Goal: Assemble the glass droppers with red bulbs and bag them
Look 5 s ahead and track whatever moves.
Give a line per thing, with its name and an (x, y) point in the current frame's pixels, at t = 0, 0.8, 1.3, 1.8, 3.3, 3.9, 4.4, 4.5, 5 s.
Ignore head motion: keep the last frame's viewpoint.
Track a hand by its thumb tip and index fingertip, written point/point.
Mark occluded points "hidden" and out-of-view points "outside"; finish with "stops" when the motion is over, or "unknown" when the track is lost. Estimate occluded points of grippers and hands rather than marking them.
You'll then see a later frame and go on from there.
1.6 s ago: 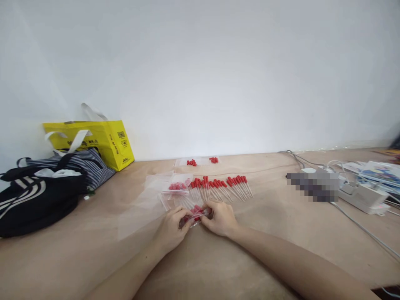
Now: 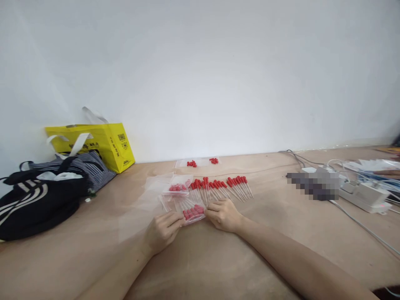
clear zip bag of red-bulb droppers: (191, 209) (192, 208) (191, 209) (191, 208) (190, 208) (186, 210) (174, 231) (170, 232) (168, 183)
left hand: (180, 222)/(186, 224) (182, 220)/(188, 220) (185, 221)/(191, 221) (189, 219)/(195, 220) (189, 216)/(195, 218) (169, 199)/(173, 201) (174, 225)/(176, 209) (171, 224)/(171, 207) (167, 181)/(164, 182)
right hand: (207, 214)/(207, 217) (209, 212)/(211, 217) (205, 216)/(206, 219) (199, 218)/(201, 218) (200, 216)/(201, 218) (202, 217)/(203, 220) (199, 230)/(196, 221) (199, 228)/(197, 220) (202, 224)/(202, 224)

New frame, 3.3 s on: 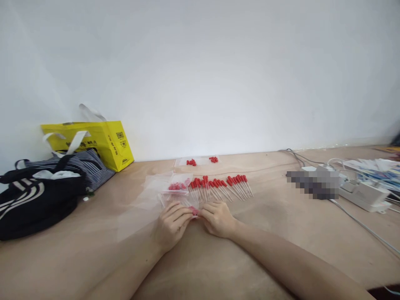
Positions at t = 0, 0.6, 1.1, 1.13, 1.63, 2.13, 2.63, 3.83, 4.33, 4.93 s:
clear zip bag of red-bulb droppers: (189, 207) (185, 209) (173, 230) (169, 232) (167, 182) (174, 185) stops
clear zip bag: hidden hidden hidden hidden hidden hidden (150, 197) (190, 211) (199, 224) (200, 223)
empty clear zip bag: hidden hidden hidden hidden hidden hidden hidden (209, 203) (245, 182) (248, 182)
left hand: (189, 215)/(195, 217) (169, 198)/(173, 200) (174, 225)/(175, 208) (170, 223)/(171, 206) (166, 180)/(163, 181) (161, 182)/(157, 182) (154, 187)/(149, 185) (190, 199)/(187, 200) (188, 211)/(185, 206) (213, 245)/(219, 222)
right hand: (200, 215)/(201, 217) (202, 216)/(203, 219) (198, 229)/(196, 220) (199, 227)/(197, 219) (202, 223)/(202, 223) (202, 223)/(202, 224) (202, 223)/(201, 224) (223, 185)/(223, 185) (254, 180)/(254, 176) (218, 195)/(220, 197)

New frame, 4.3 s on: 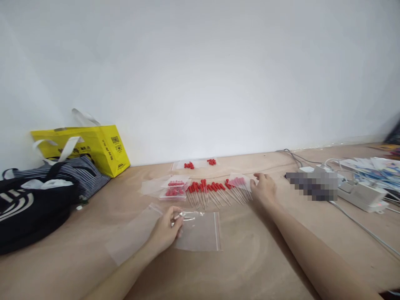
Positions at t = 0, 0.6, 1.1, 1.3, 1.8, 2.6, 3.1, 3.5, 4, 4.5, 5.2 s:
clear zip bag: (198, 231) (198, 230) (198, 230) (198, 230) (198, 230) (198, 230) (198, 230) (198, 230) (198, 229) (199, 230) (201, 223)
glass dropper with red bulb: hidden hidden hidden (230, 196) (224, 203) (227, 210) (227, 214) (223, 217) (217, 220) (209, 225) (205, 222)
left hand: (186, 218)/(183, 213) (212, 255)/(218, 229) (211, 254)/(216, 228) (211, 254)/(216, 229) (209, 248)/(213, 226) unknown
right hand: (253, 183)/(253, 179) (217, 200)/(219, 202) (226, 195)/(226, 197) (229, 188)/(231, 192) (223, 191)/(223, 194) (232, 207)/(230, 213) (232, 211)/(230, 215) (228, 215)/(224, 219) (218, 223)/(220, 219) (217, 224)/(217, 215) (220, 213)/(217, 208)

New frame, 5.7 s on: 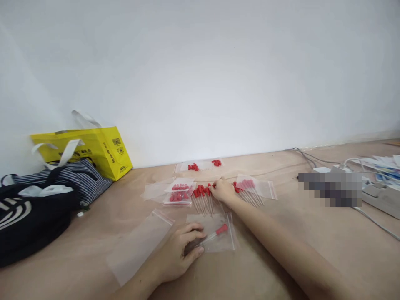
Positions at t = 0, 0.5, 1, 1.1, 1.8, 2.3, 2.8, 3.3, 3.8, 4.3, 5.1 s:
glass dropper with red bulb: (218, 196) (242, 196) (241, 210) (240, 210) (218, 231) hidden hidden hidden hidden hidden hidden
glass dropper with red bulb: hidden hidden hidden hidden hidden (217, 195) (225, 204) (237, 218) (220, 231) hidden hidden
left hand: (200, 249)/(208, 238) (205, 256)/(211, 235) (202, 246)/(209, 231) (203, 247)/(210, 230) (204, 247)/(209, 229) (203, 249)/(209, 231) (203, 250)/(209, 231) (204, 247)/(209, 230) (204, 248)/(210, 230) (203, 249)/(208, 230) (202, 250)/(207, 232)
right hand: (211, 187)/(213, 188) (245, 176)/(246, 179) (249, 193)/(250, 199) (247, 195)/(249, 201) (227, 226)/(232, 226) (209, 185)/(211, 190) unknown

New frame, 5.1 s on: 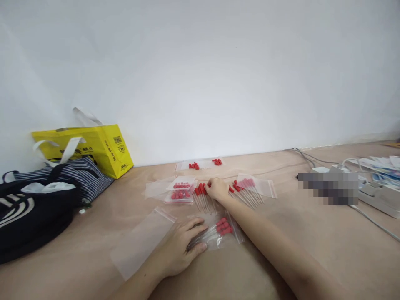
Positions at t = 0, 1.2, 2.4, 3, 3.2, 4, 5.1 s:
clear zip bag: (214, 232) (215, 229) (214, 228) (215, 230) (215, 230) (215, 229) (210, 240)
glass dropper with red bulb: (211, 196) (228, 225) hidden hidden hidden hidden hidden
glass dropper with red bulb: hidden hidden hidden (205, 195) (220, 184) (231, 218) hidden
left hand: (204, 246)/(209, 228) (206, 243)/(211, 227) (205, 246)/(208, 221) (206, 250)/(210, 224) (206, 249)/(210, 224) (205, 245)/(210, 223) (190, 242)/(203, 228)
right hand: (207, 185)/(208, 187) (238, 217)/(241, 218) (230, 205)/(227, 207) (201, 180)/(203, 182) (224, 169)/(224, 172) (237, 218)/(238, 217) (239, 227)/(230, 219)

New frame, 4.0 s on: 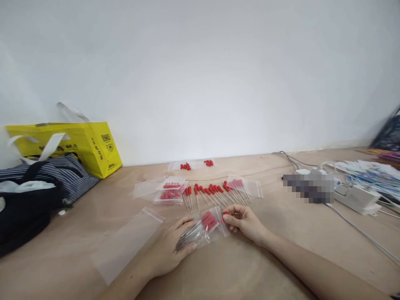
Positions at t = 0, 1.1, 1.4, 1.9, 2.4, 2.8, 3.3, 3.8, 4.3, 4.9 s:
clear zip bag: (202, 229) (198, 240) (183, 234) (182, 233) (182, 232) (183, 227) (186, 224) (186, 223) (186, 224) (179, 234)
left hand: (192, 245)/(198, 223) (177, 243)/(191, 228) (172, 221)/(179, 214) (169, 270)/(181, 240) (168, 259)/(174, 250) (167, 250)/(174, 248) (170, 244)/(174, 244) (179, 240)/(185, 237) (180, 241)/(186, 243) (168, 226)/(169, 214)
right hand: (224, 217)/(226, 217) (226, 226)/(217, 219) (210, 237)/(198, 235) (205, 242)/(194, 241) (200, 240)/(202, 240) (205, 236)/(205, 239) (202, 233)/(201, 235) (197, 235)/(197, 237) (200, 235)/(197, 237) (198, 245)/(193, 248)

